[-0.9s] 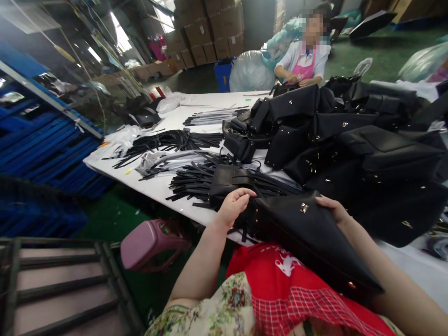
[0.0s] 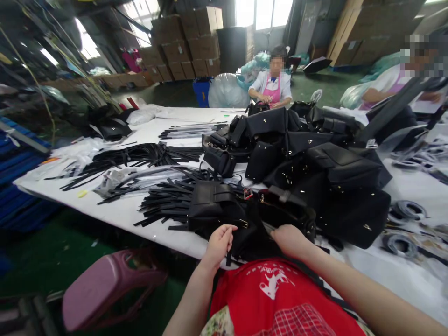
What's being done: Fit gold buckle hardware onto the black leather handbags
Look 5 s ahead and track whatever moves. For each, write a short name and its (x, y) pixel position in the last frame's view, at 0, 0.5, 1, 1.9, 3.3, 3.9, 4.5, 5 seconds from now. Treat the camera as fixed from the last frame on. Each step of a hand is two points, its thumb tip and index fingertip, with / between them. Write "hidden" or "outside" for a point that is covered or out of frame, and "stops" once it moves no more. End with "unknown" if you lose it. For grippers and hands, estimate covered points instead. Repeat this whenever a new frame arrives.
black leather handbag with gold clasp: (277, 224) (286, 227) (283, 228) (316, 236) (295, 209) (325, 130) stops
left hand: (234, 227)/(236, 230) (239, 235)/(240, 233) (242, 240)/(244, 241) (305, 243)/(300, 236) (232, 245)/(223, 244) (209, 244)/(204, 245) (196, 258)/(195, 258) (194, 260)/(195, 264)
right hand: (278, 239)/(276, 242) (285, 243)/(286, 242) (291, 215)/(279, 221) (312, 228)/(306, 235) (304, 177)/(295, 184) (258, 188)/(260, 186) (231, 199)/(233, 204) (218, 176)/(218, 178)

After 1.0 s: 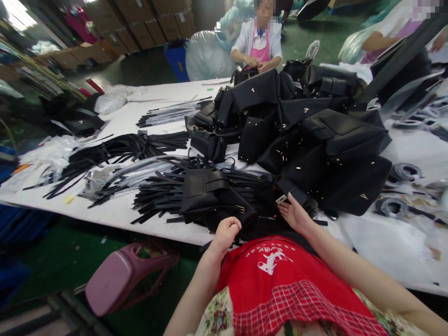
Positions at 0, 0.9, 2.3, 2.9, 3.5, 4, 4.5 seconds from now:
black leather handbag with gold clasp: (280, 207) (315, 218) (292, 192) (326, 93) stops
black leather handbag with front pocket: (210, 196) (210, 196) (210, 196) (210, 196) (210, 196) (202, 198) (256, 186)
left hand: (238, 229)/(240, 229) (303, 232)/(298, 224) (226, 242)/(217, 242) (200, 245)/(197, 244) (192, 256)/(190, 256) (190, 258)/(191, 262) (202, 246)/(201, 244)
right hand: (287, 196)/(275, 202) (311, 215)/(304, 221) (302, 159)/(291, 166) (251, 172)/(253, 170) (224, 186)/(227, 190) (205, 164)/(206, 166) (305, 155)/(293, 156)

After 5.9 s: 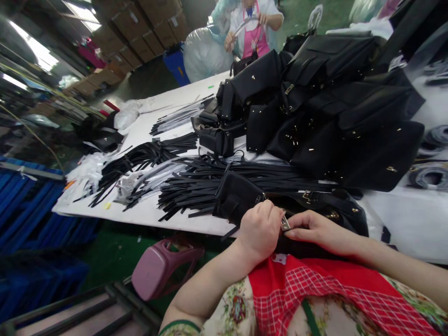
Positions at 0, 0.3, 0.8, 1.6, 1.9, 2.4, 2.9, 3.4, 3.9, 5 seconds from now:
black leather handbag with front pocket: (318, 219) (315, 220) (315, 218) (315, 219) (312, 220) (306, 215) (299, 207) (299, 212) (297, 216) (315, 190)
left hand: (280, 212)/(278, 217) (283, 242)/(279, 245) (283, 217)/(280, 208) (282, 241)/(277, 244) (280, 238)/(276, 242) (272, 229)/(269, 234) (282, 215)/(287, 220) (282, 222)/(284, 226) (288, 246)/(291, 248) unknown
right hand: (286, 236)/(287, 243) (288, 229)/(288, 237) (287, 233)/(284, 242) (294, 249)/(295, 261) (283, 254)/(295, 265) (283, 245)/(298, 256) (285, 227)/(298, 239) (290, 227)/(304, 240) (289, 217)/(297, 239) (352, 157)/(358, 157)

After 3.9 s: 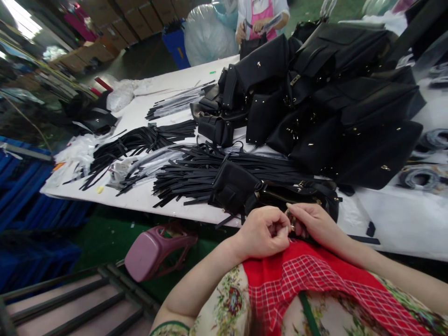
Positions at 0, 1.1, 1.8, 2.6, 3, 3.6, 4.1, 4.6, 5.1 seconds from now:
black leather handbag with front pocket: (294, 203) (311, 185) (330, 186) (302, 223) (301, 221) (303, 226) (304, 224) (299, 222) (289, 218)
right hand: (286, 205)/(291, 227) (350, 153)/(355, 154) (318, 169)/(321, 178) unknown

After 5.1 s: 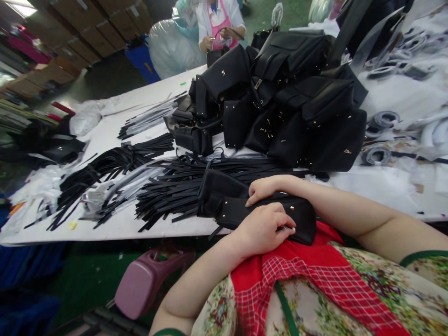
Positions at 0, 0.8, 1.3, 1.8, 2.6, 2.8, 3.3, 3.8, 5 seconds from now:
black leather handbag with front pocket: (270, 217) (282, 221) (263, 206) (280, 7) (250, 80) stops
small black leather handbag: (218, 189) (218, 189) (218, 189) (218, 189) (214, 200) (214, 195) (246, 196) (249, 196) (246, 198)
left hand: (296, 232)/(298, 231) (254, 212)/(249, 216) (210, 209)/(207, 214) unknown
right hand: (245, 208)/(258, 205) (258, 221)/(261, 208) (262, 200)/(270, 196) outside (230, 183)/(233, 183) (235, 176)/(233, 173) (270, 191)/(262, 189) (269, 194)/(264, 181) (276, 194)/(271, 172)

